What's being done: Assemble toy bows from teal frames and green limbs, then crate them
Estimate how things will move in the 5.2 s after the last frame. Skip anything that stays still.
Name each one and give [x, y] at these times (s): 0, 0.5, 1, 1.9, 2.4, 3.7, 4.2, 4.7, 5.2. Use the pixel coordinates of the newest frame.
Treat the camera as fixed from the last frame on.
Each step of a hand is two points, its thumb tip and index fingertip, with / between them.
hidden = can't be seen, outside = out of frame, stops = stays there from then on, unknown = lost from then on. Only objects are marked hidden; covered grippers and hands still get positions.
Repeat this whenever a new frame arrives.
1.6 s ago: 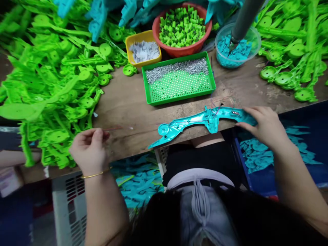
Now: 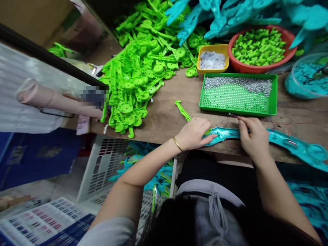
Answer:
thin LED wire: [234, 115] [235, 115] [193, 129] [186, 126] [189, 127] [189, 123] stops
green limb base half: [184, 113] [185, 119] [186, 124] [183, 120] [187, 123] [190, 126] [192, 127] stops
left hand: [215, 138]/[209, 134] [210, 140]/[207, 125] [186, 132]/[187, 129] [179, 117]/[179, 119] [180, 115]/[181, 118] [186, 121]/[188, 122] [187, 121]/[187, 122] stops
right hand: [241, 123]/[236, 118] [242, 122]/[237, 117] [201, 131]/[197, 131] [187, 131]/[187, 129] [190, 131]/[190, 131] [191, 126]/[191, 127] [196, 128]/[197, 128] stops

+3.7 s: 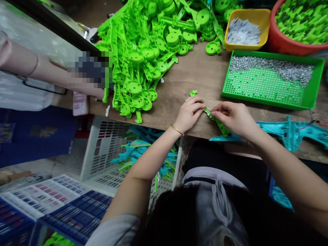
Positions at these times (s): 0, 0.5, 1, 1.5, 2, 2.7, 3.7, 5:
thin LED wire: [209, 111] [209, 111] [209, 111] [209, 111] [208, 110] [208, 112] [219, 119] [227, 122]
left hand: [204, 108]/[206, 109] [205, 108]/[204, 109] [207, 109]/[203, 111] [207, 108]/[203, 110] [207, 109]/[202, 110] [206, 109]/[202, 111] [215, 128]/[220, 123] [219, 131]/[227, 126]
right hand: [212, 114]/[211, 115] [215, 116]/[215, 116] [211, 116]/[216, 115] [214, 114]/[216, 115] [211, 116]/[215, 114] [212, 119]/[212, 116] [225, 128]/[223, 131] [237, 125]/[234, 127]

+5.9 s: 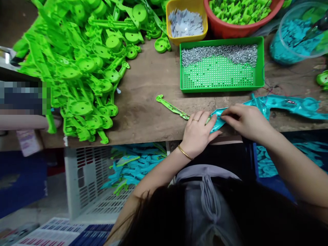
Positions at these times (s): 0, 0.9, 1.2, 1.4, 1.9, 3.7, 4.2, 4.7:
thin LED wire: [218, 115] [216, 111] [225, 109] [226, 109] [227, 109] hidden hidden hidden
right hand: [223, 117]/[221, 117] [226, 112]/[226, 115] [239, 108]/[238, 110] [238, 108]/[238, 110] [240, 105]/[239, 108] unknown

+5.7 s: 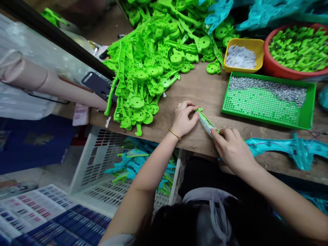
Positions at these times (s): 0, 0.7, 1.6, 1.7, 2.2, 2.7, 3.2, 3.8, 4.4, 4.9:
green limb base half: [211, 124] [216, 130] [218, 132] [218, 132] [218, 132] [218, 132] [218, 132] [218, 132] hidden hidden
translucent plastic blade: [207, 126] [213, 133] [216, 138] [217, 137] [215, 137] [215, 136] [213, 134] [221, 126] [216, 136] [216, 136]
green limb cover half: hidden hidden hidden hidden hidden hidden [171, 18] [235, 94] [218, 131] [218, 131]
left hand: [196, 113]/[199, 110] [200, 114]/[197, 111] [141, 89]/[144, 83] [141, 95]/[142, 89] [117, 79]/[116, 71] [161, 47]/[149, 39] [170, 37]/[173, 22] [234, 140]/[231, 111] [192, 112]/[196, 106] [198, 112]/[198, 107]
right hand: [218, 141]/[211, 130] [230, 144]/[232, 135] [233, 147]/[233, 135] [232, 148]/[233, 135] [234, 148]/[233, 135] [232, 147]/[232, 135] [228, 145]/[230, 134] [241, 137]/[234, 117] [234, 154]/[230, 139] [233, 151]/[229, 137]

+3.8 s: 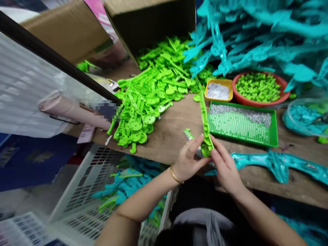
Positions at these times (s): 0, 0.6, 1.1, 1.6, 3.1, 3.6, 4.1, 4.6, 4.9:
translucent plastic blade: [195, 146] [200, 155] [201, 155] [200, 155] [196, 154] [194, 155] hidden hidden hidden
green limb cover half: [204, 122] [202, 150] [203, 151] [203, 151] [196, 148] [191, 143] [193, 151] [192, 153] [194, 156]
left hand: [209, 158]/[197, 134] [181, 133]/[185, 128] [186, 133]/[187, 129] [187, 134]/[185, 133] [188, 136]/[183, 134] [187, 138]/[184, 136] [196, 150]/[193, 145] [199, 156]/[197, 152] [209, 168]/[206, 157]
right hand: [212, 155]/[208, 138] [215, 172]/[212, 158] [214, 169]/[212, 156] [214, 168]/[216, 152] [204, 159]/[212, 162] [189, 146]/[193, 152] [202, 160]/[203, 162] [205, 165]/[207, 164] [213, 168]/[213, 168]

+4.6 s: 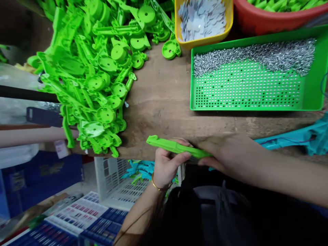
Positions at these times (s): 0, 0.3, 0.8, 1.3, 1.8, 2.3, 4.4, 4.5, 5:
translucent plastic blade: hidden hidden [186, 172] [183, 214] [189, 193] [200, 183] hidden hidden hidden
green limb cover half: [179, 148] [183, 151] [189, 151] [191, 164] [193, 179] [214, 193] [213, 172] stops
left hand: [189, 153]/[186, 145] [207, 165]/[201, 149] [209, 158]/[200, 143] [232, 182]/[223, 166] [155, 130]/[154, 123] [185, 137]/[180, 125] outside outside outside
right hand: [201, 160]/[204, 153] [212, 161]/[213, 157] [212, 143]/[215, 137] [210, 142]/[213, 132] [206, 143]/[207, 135] outside/[314, 119] outside outside outside

